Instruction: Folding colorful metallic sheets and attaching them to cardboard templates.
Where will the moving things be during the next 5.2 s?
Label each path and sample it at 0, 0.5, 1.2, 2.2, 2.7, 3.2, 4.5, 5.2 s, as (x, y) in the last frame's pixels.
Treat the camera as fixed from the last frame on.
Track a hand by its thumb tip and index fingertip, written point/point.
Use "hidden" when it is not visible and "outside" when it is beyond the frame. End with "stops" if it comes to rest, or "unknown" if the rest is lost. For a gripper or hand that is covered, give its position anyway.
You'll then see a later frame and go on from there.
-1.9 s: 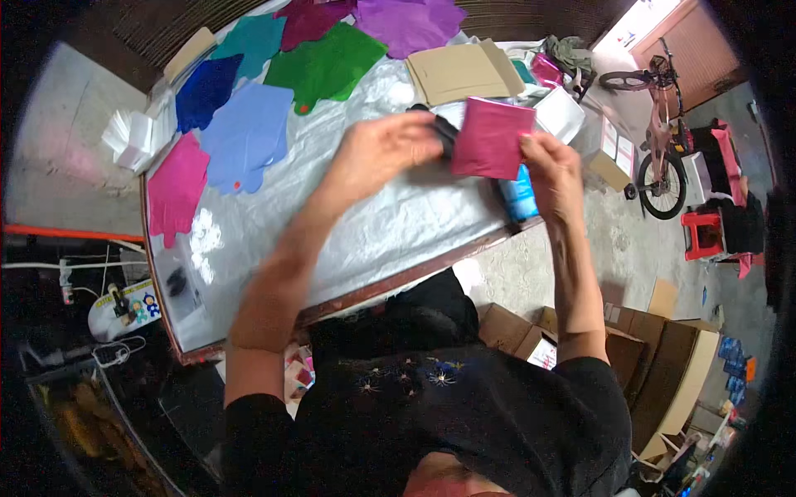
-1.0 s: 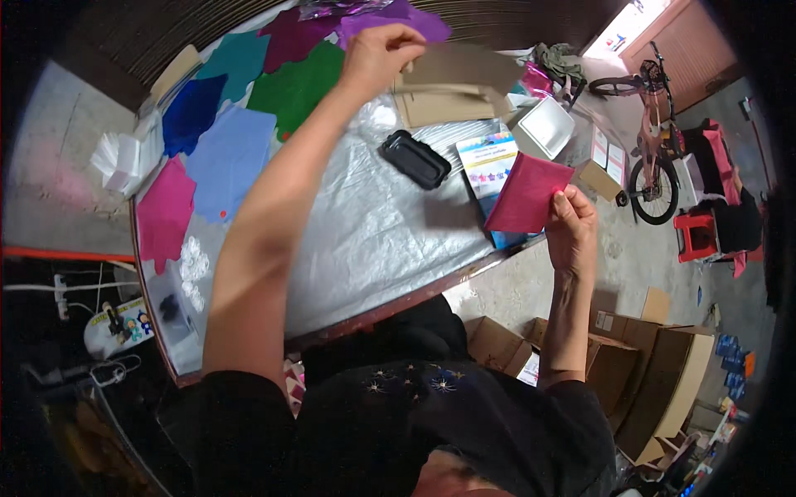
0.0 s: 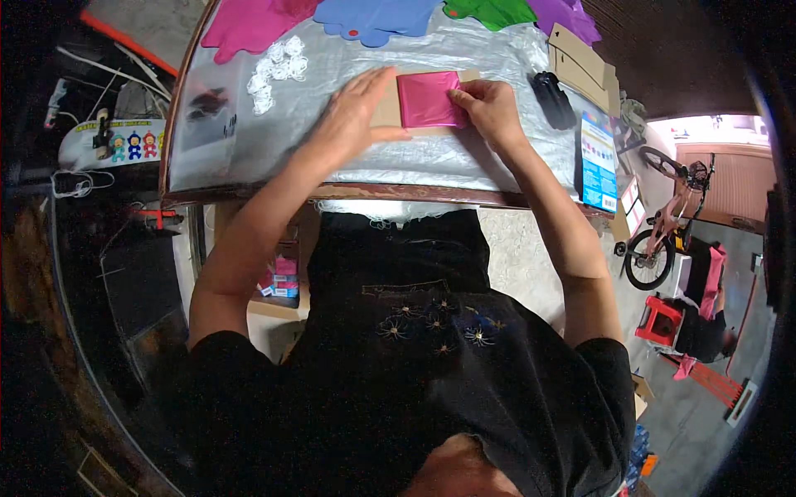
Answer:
left hand: (403, 124)/(397, 71) (421, 124)/(432, 77) (425, 117)/(431, 82) (424, 118)/(438, 86) (430, 121)/(444, 88) (435, 121)/(447, 89) (432, 115)/(428, 63) (278, 112)/(272, 107)
right hand: (450, 90)/(452, 92) (445, 86)/(450, 84) (448, 114)/(452, 72) (446, 125)/(445, 77) (501, 123)/(496, 101) (474, 106)/(467, 82) (467, 95)/(468, 91) (465, 97)/(462, 104)

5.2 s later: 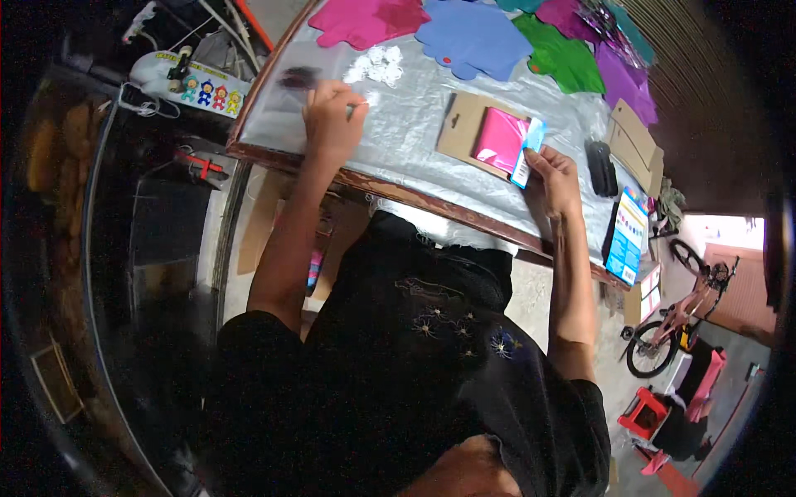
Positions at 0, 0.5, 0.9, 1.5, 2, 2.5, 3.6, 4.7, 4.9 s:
folded pink metallic sheet: (502, 139) (502, 160) (515, 164) (510, 172) (515, 173) (535, 175) (568, 208) (534, 172) (535, 161)
cardboard backing card with blue flap: (488, 137) (485, 157) (491, 158) (498, 165) (502, 166) (513, 168) (555, 199) (525, 174) (527, 163)
clear plastic sleeve: hidden hidden hidden (295, 97) (295, 97) (300, 98) (475, 148) (481, 164) (482, 159)
left hand: (361, 107)/(358, 101) (471, 159)/(467, 149) (472, 155)/(468, 108) (491, 171)/(490, 153) (490, 167)/(488, 154) (290, 102)/(289, 96) (483, 145)/(468, 128) (474, 141)/(471, 135) (472, 140)/(466, 136)
right hand: (526, 145)/(521, 150) (525, 171)/(518, 169) (534, 176)/(526, 172) (538, 186)/(532, 184) (539, 186)/(535, 187) (555, 188)/(548, 179) (584, 224)/(579, 217) (555, 177)/(559, 185) (558, 167)/(562, 177)

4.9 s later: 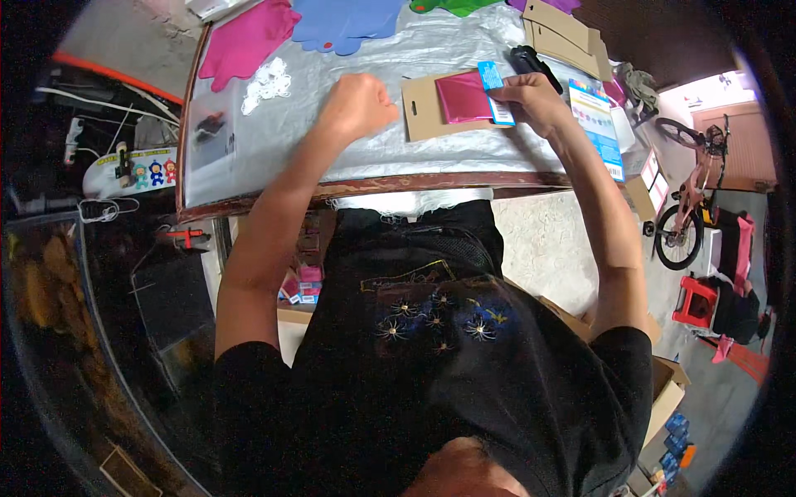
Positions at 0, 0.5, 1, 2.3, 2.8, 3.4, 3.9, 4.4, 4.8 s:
folded pink metallic sheet: (464, 98) (454, 109) (431, 109) (442, 93) (431, 103) (402, 86) (390, 84) (387, 95) (384, 97)
cardboard backing card with blue flap: (453, 103) (444, 111) (421, 111) (421, 91) (409, 103) (384, 79) (374, 76) (370, 83) (367, 84)
clear plastic sleeve: (400, 122) (393, 124) (382, 123) (366, 105) (367, 115) (377, 71) (374, 68) (371, 80) (366, 81)
left hand: (389, 107)/(382, 106) (405, 116)/(391, 119) (403, 118)/(395, 122) (450, 175)/(437, 121) (475, 155)/(417, 66) (370, 102)/(381, 79) (401, 118)/(394, 84) (394, 125)/(396, 109) (390, 129)/(395, 119)
right hand: (489, 93)/(499, 102) (480, 109)/(485, 116) (457, 108)/(460, 114) (464, 96)/(444, 89) (448, 104)/(430, 99) (436, 100)/(432, 92) (449, 76)/(450, 60) (451, 87)/(441, 82) (450, 87)/(442, 91)

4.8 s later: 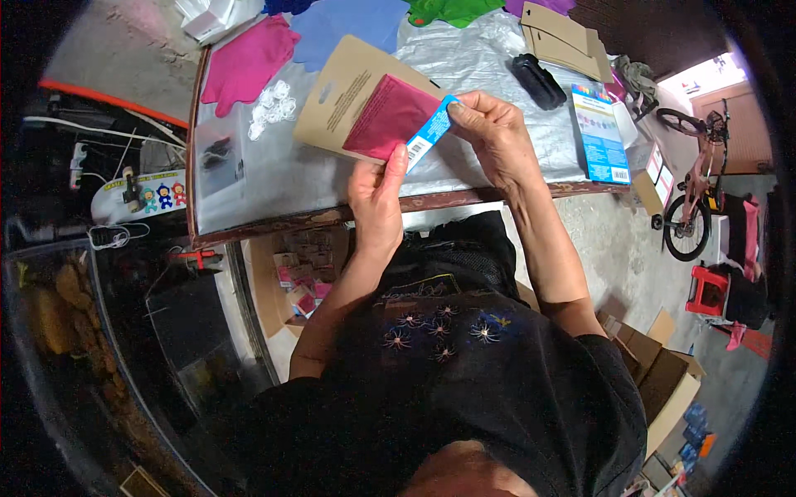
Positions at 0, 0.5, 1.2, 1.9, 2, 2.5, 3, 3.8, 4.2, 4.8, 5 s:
folded pink metallic sheet: (391, 119) (394, 117) (403, 106) (398, 101) (395, 99) (391, 92) (424, 92) (441, 105) (445, 114) (445, 120) (440, 122)
cardboard backing card with blue flap: (373, 107) (378, 104) (385, 95) (382, 89) (381, 89) (379, 86) (408, 85) (422, 99) (426, 109) (427, 117) (423, 121)
clear plastic sleeve: (373, 107) (378, 104) (387, 96) (388, 94) (388, 94) (385, 89) (416, 87) (430, 100) (433, 109) (434, 117) (430, 120)
left hand: (399, 151)/(403, 140) (397, 157)/(398, 143) (408, 158)/(418, 150) (406, 154)/(421, 154) (403, 153)/(421, 152) (412, 149)/(423, 145) (377, 135)/(385, 132) (330, 108)/(347, 105) (358, 129)/(358, 108) (387, 154)/(352, 78) (384, 149)/(347, 81)
right hand: (455, 105)/(447, 110) (460, 108)/(456, 111) (472, 104)/(473, 106) (472, 99)/(473, 105) (463, 103)/(462, 105) (442, 120)/(438, 117) (474, 118)/(470, 120) (494, 118)/(492, 122) (497, 121)/(499, 122) stops

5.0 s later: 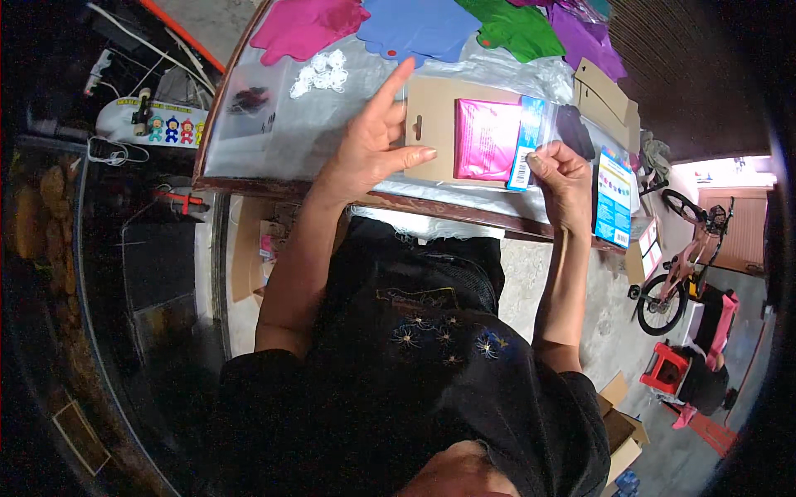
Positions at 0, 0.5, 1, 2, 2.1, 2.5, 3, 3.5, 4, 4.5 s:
folded pink metallic sheet: (488, 140) (490, 149) (493, 144) (481, 143) (474, 128) (485, 85) (474, 77) (466, 109) (471, 124) (482, 154)
cardboard backing card with blue flap: (473, 134) (476, 143) (478, 140) (464, 148) (456, 136) (478, 102) (469, 92) (465, 118) (467, 131) (476, 163)
clear plastic sleeve: (479, 135) (482, 143) (484, 140) (470, 144) (462, 133) (479, 98) (470, 88) (465, 113) (467, 126) (479, 156)
left hand: (433, 148)/(417, 72) (416, 121)/(423, 125) (425, 138)/(425, 110) (443, 108)/(446, 110) (464, 93)/(467, 102) (459, 58)/(484, 78) (428, 49)/(456, 58) unknown
right hand: (530, 160)/(535, 157) (534, 157)/(537, 159) (539, 158)/(540, 159) (531, 126)/(527, 121) (523, 117)/(519, 115) (536, 80)/(524, 97) (525, 88)/(514, 94) (509, 125)/(508, 127) (515, 133)/(513, 137) (518, 128)/(515, 130)

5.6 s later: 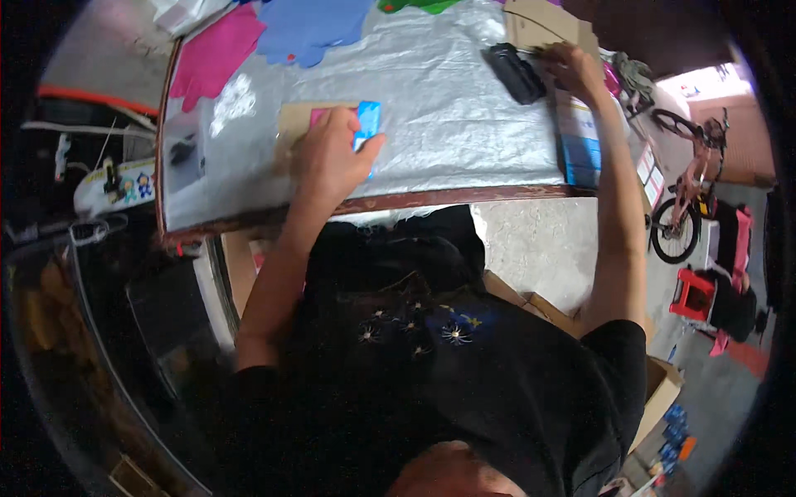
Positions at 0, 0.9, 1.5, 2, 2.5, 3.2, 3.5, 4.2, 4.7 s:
folded pink metallic sheet: (326, 124) (323, 135) (334, 142) stops
left hand: (379, 139)/(353, 128) (373, 132)/(361, 135) (375, 148)/(360, 110) (369, 150)/(356, 112) (367, 148)/(355, 111) (369, 149)/(356, 112) (367, 150)/(355, 112) (373, 149)/(358, 113) (374, 149)/(351, 109)
right hand: (549, 59)/(545, 50) (399, 122)/(400, 113) (432, 108)/(439, 101) (452, 83)/(448, 78) (540, 58)/(533, 42) (539, 61)/(527, 49) (548, 71)/(541, 55) (535, 42)/(531, 27) (426, 113)/(428, 108)

